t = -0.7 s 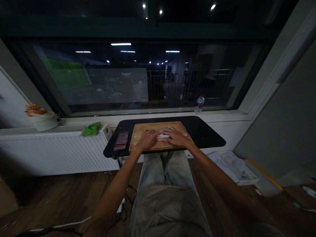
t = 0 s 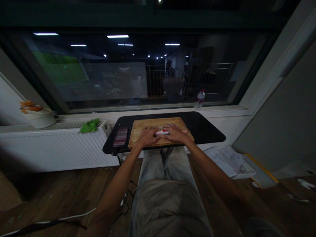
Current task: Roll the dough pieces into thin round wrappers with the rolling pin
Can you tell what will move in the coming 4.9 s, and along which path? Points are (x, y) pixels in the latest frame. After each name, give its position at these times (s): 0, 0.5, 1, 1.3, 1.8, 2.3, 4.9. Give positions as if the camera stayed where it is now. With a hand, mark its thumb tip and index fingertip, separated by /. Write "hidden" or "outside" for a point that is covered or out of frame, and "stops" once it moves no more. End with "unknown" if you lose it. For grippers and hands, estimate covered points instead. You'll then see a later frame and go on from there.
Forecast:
left hand: (161, 136)/(159, 129) (161, 135)/(159, 129) (159, 135)/(161, 129) (156, 134)/(160, 129) (159, 136)/(160, 129) (160, 136)/(159, 129) (148, 129)/(146, 125)
right hand: (163, 136)/(161, 129) (163, 135)/(161, 128) (165, 136)/(161, 127) (166, 138)/(161, 128) (165, 136)/(160, 128) (163, 136)/(160, 127) (169, 128)/(169, 127)

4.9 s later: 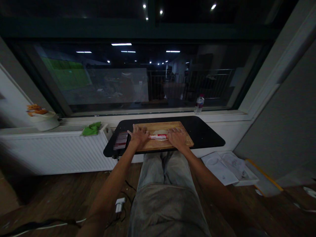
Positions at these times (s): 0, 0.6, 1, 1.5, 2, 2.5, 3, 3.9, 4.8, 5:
wooden rolling pin with red and white label: (159, 136) (159, 134) (160, 138) (160, 137) (161, 132) stops
left hand: (148, 133)/(147, 129) (150, 128)/(150, 124) (149, 133)/(150, 132) (158, 140)/(153, 132) (159, 132)/(155, 130) unknown
right hand: (169, 132)/(169, 131) (168, 129)/(168, 128) (170, 133)/(171, 132) (166, 138)/(168, 131) (168, 128)/(167, 128) (168, 125)/(169, 127) (165, 139)/(164, 129) (163, 140)/(162, 129) stops

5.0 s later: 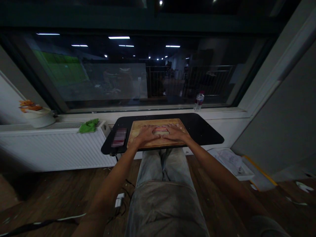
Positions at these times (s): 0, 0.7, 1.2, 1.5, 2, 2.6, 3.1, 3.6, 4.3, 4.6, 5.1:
wooden rolling pin with red and white label: (161, 130) (161, 131) (161, 133) (161, 135) (162, 137) (161, 134) (161, 131) (162, 133) (162, 137) (162, 138) (161, 133)
left hand: (160, 135)/(157, 128) (153, 130)/(154, 126) (153, 131)/(152, 128) (154, 132)/(153, 129) (154, 135)/(154, 131) (155, 130)/(155, 126) (155, 126)/(154, 124) (154, 130)/(153, 130) (154, 133)/(154, 130) (155, 135)/(155, 130) (155, 129)/(155, 127)
right hand: (161, 136)/(162, 126) (167, 130)/(163, 129) (168, 130)/(164, 129) (168, 130)/(166, 127) (169, 132)/(167, 127) (167, 128)/(166, 124) (166, 124)/(166, 123) (168, 129)/(167, 126) (169, 133)/(168, 130) (169, 134)/(169, 129) (169, 130)/(168, 127)

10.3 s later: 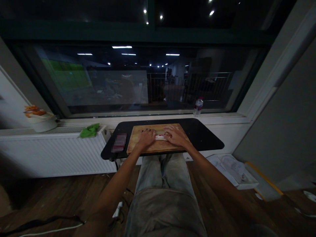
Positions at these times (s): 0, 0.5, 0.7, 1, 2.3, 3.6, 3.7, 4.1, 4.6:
left hand: (155, 132)/(154, 132) (158, 137)/(156, 131) (159, 137)/(157, 134) (158, 141)/(158, 135) (158, 142)/(159, 142) (160, 142)/(161, 144) (160, 141)/(161, 143) (158, 142)/(161, 139) (158, 140)/(160, 141)
right hand: (164, 136)/(162, 135) (163, 137)/(163, 137) (164, 140)/(162, 139) (163, 139)/(161, 136) (168, 134)/(163, 130) (164, 140)/(163, 141) (164, 140)/(163, 140) (164, 142)/(161, 139) (165, 140)/(159, 137)

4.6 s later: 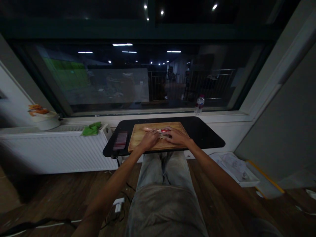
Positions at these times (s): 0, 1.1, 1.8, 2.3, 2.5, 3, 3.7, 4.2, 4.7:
wooden rolling pin with red and white label: (161, 132) (166, 125) (162, 127) (164, 128) (163, 129) (163, 130) (163, 130) (160, 131) (169, 125)
left hand: (159, 138)/(161, 139) (157, 131)/(156, 131) (155, 133)/(156, 134) (156, 136)/(158, 135) (156, 135)/(158, 135) (156, 137)/(158, 135) (152, 135)/(154, 134) (154, 134)/(153, 134) (156, 130)/(156, 130)
right hand: (166, 138)/(160, 135) (159, 131)/(162, 133) (159, 133)/(158, 134) (163, 133)/(159, 132) (163, 134)/(159, 133) (163, 134)/(159, 134) (162, 129)/(159, 127) (162, 133)/(157, 129) (168, 127)/(167, 122)

